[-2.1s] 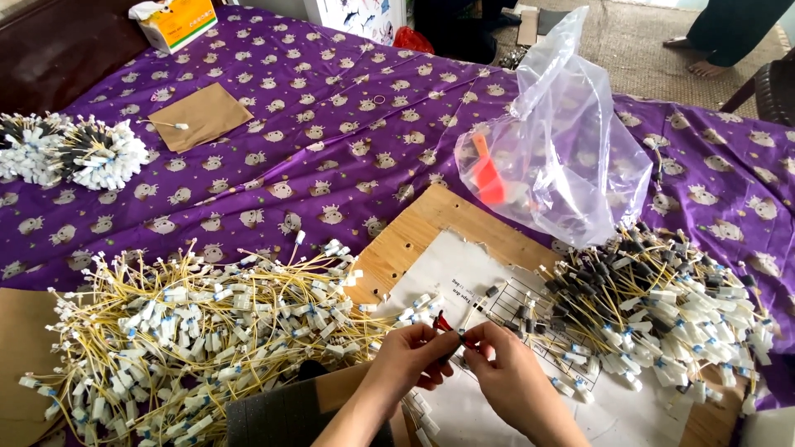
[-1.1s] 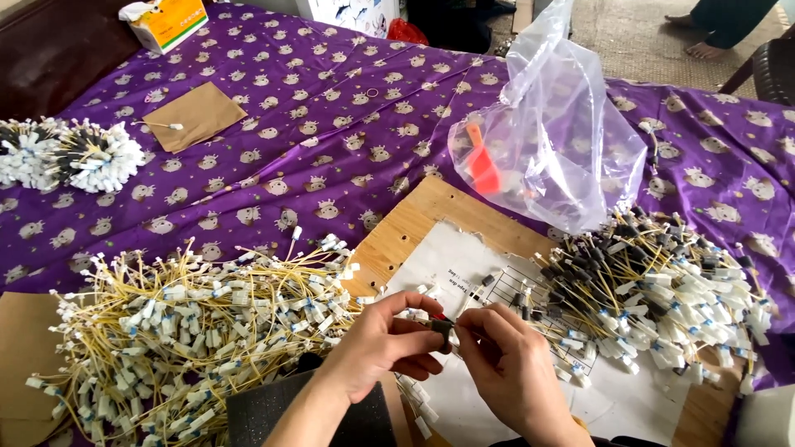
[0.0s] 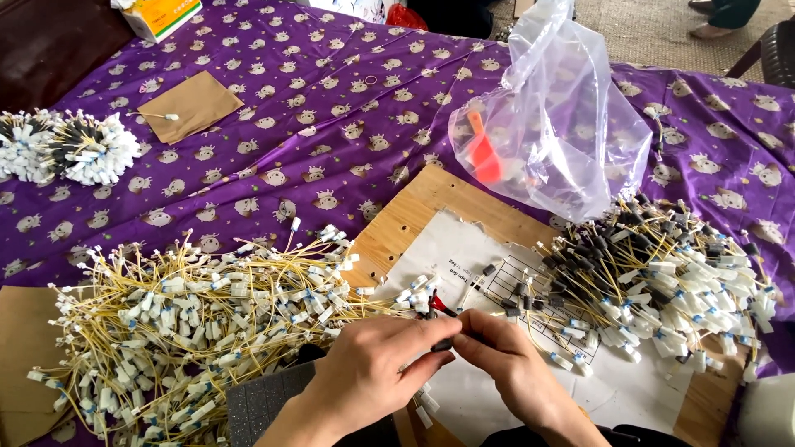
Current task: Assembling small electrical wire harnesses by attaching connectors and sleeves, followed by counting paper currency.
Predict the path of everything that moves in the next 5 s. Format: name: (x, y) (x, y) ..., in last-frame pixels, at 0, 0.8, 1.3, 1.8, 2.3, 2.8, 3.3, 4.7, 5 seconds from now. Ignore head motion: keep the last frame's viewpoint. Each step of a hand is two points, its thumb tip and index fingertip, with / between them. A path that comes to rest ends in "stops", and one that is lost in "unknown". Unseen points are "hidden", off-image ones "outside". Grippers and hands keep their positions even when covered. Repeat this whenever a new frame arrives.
black foam sheet on brown backing paper: (276, 404) (276, 404) (276, 404) (276, 404) (304, 423) (300, 425) (307, 427) (245, 410) (245, 410)
yellow wire with white connectors: (447, 343) (522, 301) hidden hidden hidden hidden hidden hidden hidden
yellow wire with white connectors: hidden (388, 297) (431, 294) (460, 322) (455, 318) stops
small black foam strip: (443, 344) (517, 295) hidden hidden hidden hidden hidden hidden hidden
left hand: (447, 351)/(457, 326) (366, 307)/(366, 316) (435, 290)/(434, 281) (407, 306)/(408, 319) (298, 399)/(320, 357) (299, 391)/(316, 363) (302, 399)/(297, 385) (449, 308)/(436, 334) (439, 332)/(442, 374)
right hand: (451, 337)/(453, 352) (498, 298)/(495, 269) (441, 321)/(436, 294) (464, 329)/(457, 311) (465, 330)/(456, 321) (465, 329)/(455, 321) (465, 329)/(455, 321) (460, 325)/(453, 328) (465, 325)/(462, 327)

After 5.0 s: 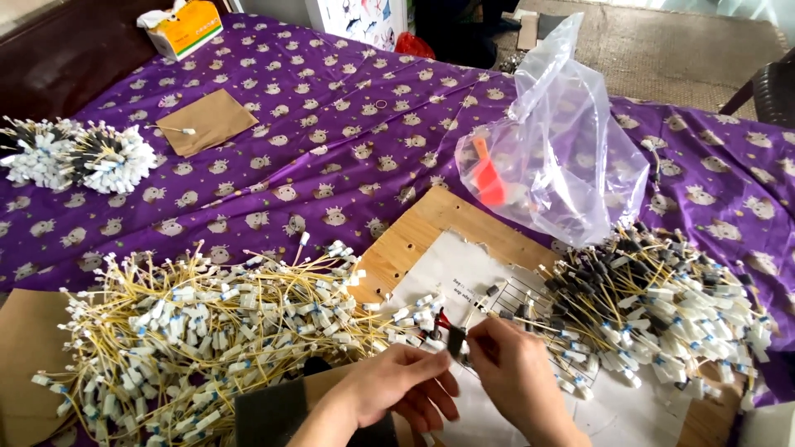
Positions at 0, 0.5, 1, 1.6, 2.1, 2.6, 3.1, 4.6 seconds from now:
black foam sheet on brown backing paper: (286, 412) (286, 412) (286, 412) (286, 412) (286, 412) (286, 412) (286, 412) (327, 432)
yellow wire with white connectors: (461, 335) (450, 338) (440, 335) (449, 348) (461, 358) (526, 337) hidden hidden
yellow wire with white connectors: hidden hidden hidden hidden hidden (382, 300) (337, 260) (460, 332)
small black foam strip: (455, 340) (446, 339) (446, 333) (456, 347) (459, 362) (528, 314) hidden hidden
left hand: (451, 350)/(452, 392) (439, 317)/(451, 330) (427, 312)/(438, 310) (458, 363)/(462, 322) (459, 372)/(473, 345) (378, 308)/(385, 304) (352, 282)/(361, 280) (297, 422)/(325, 374)
right hand: (475, 344)/(471, 347) (466, 345)/(462, 348) (464, 343)/(461, 341) (466, 344)/(472, 360) (457, 363)/(438, 365) (527, 323)/(529, 307) (499, 313)/(493, 284) (471, 345)/(460, 327)

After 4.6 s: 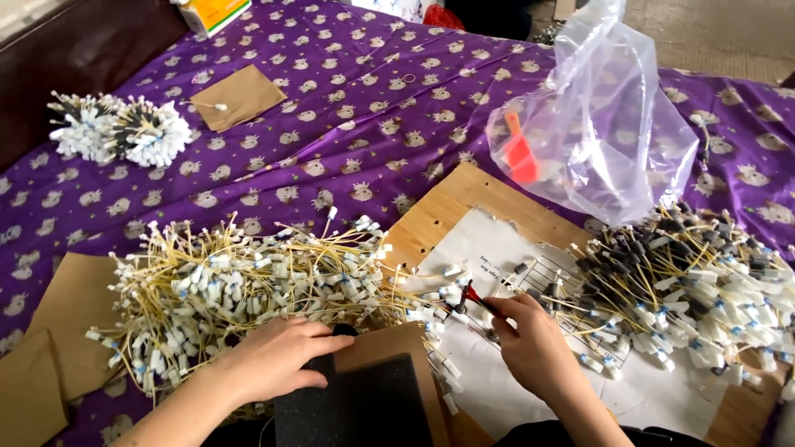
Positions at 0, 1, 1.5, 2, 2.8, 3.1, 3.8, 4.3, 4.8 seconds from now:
black foam sheet on brown backing paper: (358, 390) (359, 385) (364, 384) (356, 363) stops
yellow wire with white connectors: (487, 307) (485, 307) (487, 307) (487, 309) (486, 307) (484, 307) (487, 308) (473, 303) (468, 303)
small black foam strip: hidden hidden hidden (364, 330) (481, 311) (477, 311) (483, 313) (471, 302) (470, 305)
left hand: (326, 383)/(352, 342) (335, 368)/(356, 334) (335, 370)/(341, 339) (375, 341)/(362, 333) (474, 312)/(466, 318) (471, 313)/(465, 318) (486, 310)/(471, 334) (448, 272)/(473, 293) (470, 306)/(465, 288)

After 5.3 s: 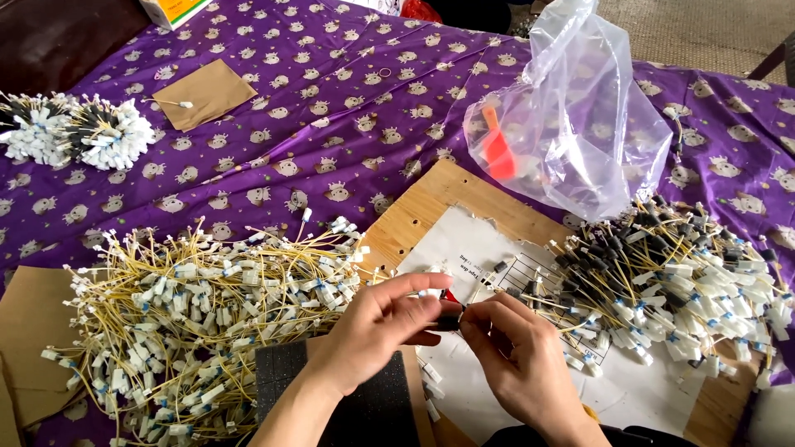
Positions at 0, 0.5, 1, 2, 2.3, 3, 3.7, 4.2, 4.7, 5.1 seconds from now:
black foam sheet on brown backing paper: (350, 404) (350, 404) (350, 404) (350, 404) (350, 404) (350, 404) (331, 401) (342, 395) (332, 399) (331, 397)
yellow wire with white connectors: (448, 322) (473, 338) (519, 298) hidden hidden hidden hidden hidden hidden hidden
yellow wire with white connectors: hidden hidden (405, 276) (422, 301) (414, 296) (464, 312) stops
small black foam strip: (447, 322) (478, 339) (507, 292) hidden hidden hidden hidden hidden hidden hidden
left hand: (437, 305)/(457, 286) (447, 342)/(468, 337) (381, 284)/(378, 290) (414, 313)/(403, 327) (395, 302)/(406, 300) (423, 291)/(429, 287) (293, 379)/(310, 344) (290, 384)/(289, 365) (277, 366)/(286, 372) (289, 397)/(276, 372)
right hand: (466, 324)/(464, 332) (460, 347)/(462, 358) (508, 305)/(513, 279) (429, 333)/(422, 286) (448, 322)/(433, 301) (474, 324)/(466, 297) (477, 325)/(466, 305) (476, 325)/(464, 311) stops

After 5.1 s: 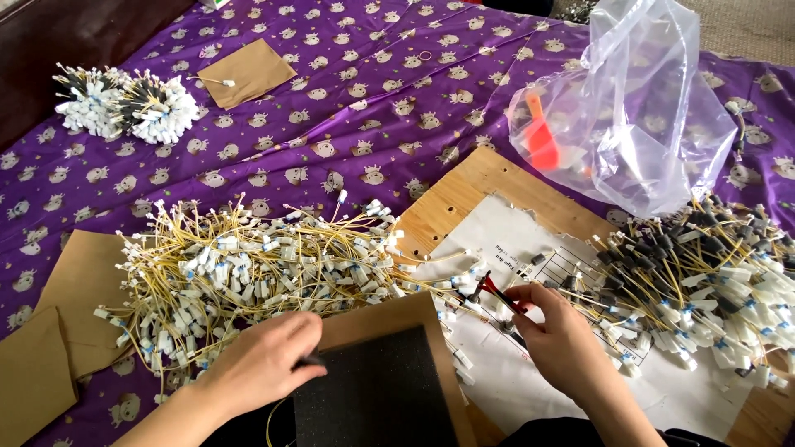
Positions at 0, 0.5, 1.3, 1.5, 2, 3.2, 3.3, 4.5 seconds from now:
black foam sheet on brown backing paper: (376, 372) (380, 354) stops
yellow wire with white connectors: (504, 299) (503, 299) (504, 300) (503, 298) (507, 297) (493, 311) (494, 314) hidden
small black foam strip: (311, 361) (485, 311) (494, 309) (503, 308) (500, 294) (500, 310) (503, 314) hidden
left hand: (326, 371)/(315, 346) (480, 314)/(479, 310) (493, 301)/(488, 305) (500, 295)/(494, 307) (474, 278)/(514, 319) (509, 330)/(514, 277) (506, 336)/(517, 283) (499, 302)/(500, 307)
right hand: (516, 315)/(504, 301) (515, 314)/(503, 308) (514, 313)/(503, 309) (515, 314)/(500, 308) (518, 300)/(514, 298) (509, 315)/(506, 324) (510, 318)/(517, 332) (524, 288)/(511, 256)

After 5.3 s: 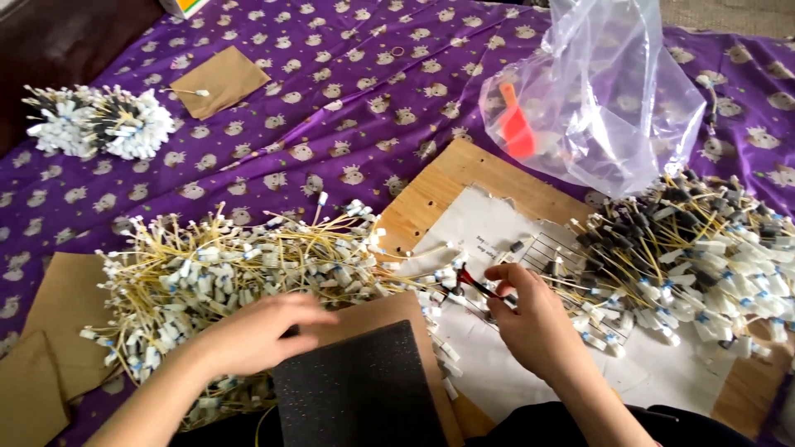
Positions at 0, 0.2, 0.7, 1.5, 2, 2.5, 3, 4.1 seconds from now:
black foam sheet on brown backing paper: (358, 372) (355, 376) (353, 376) (354, 370) (321, 351) stops
yellow wire with white connectors: (483, 289) (481, 288) (479, 288) (478, 286) (480, 289) (481, 288) (480, 288) (447, 285)
small black foam strip: hidden hidden hidden hidden (460, 299) (470, 292) (469, 294) (455, 284)
left hand: (316, 344)/(340, 324) (281, 361)/(316, 331) (278, 357)/(277, 357) (265, 368)/(274, 356) (452, 308)/(451, 297) (465, 295)/(462, 293) (480, 307)/(468, 322) (447, 275)/(456, 263)
right hand: (493, 299)/(485, 280) (490, 299)/(482, 279) (489, 300)/(479, 282) (487, 297)/(477, 279) (487, 299)/(475, 293) (489, 300)/(479, 294) (490, 301)/(482, 295) (476, 298)/(475, 302)

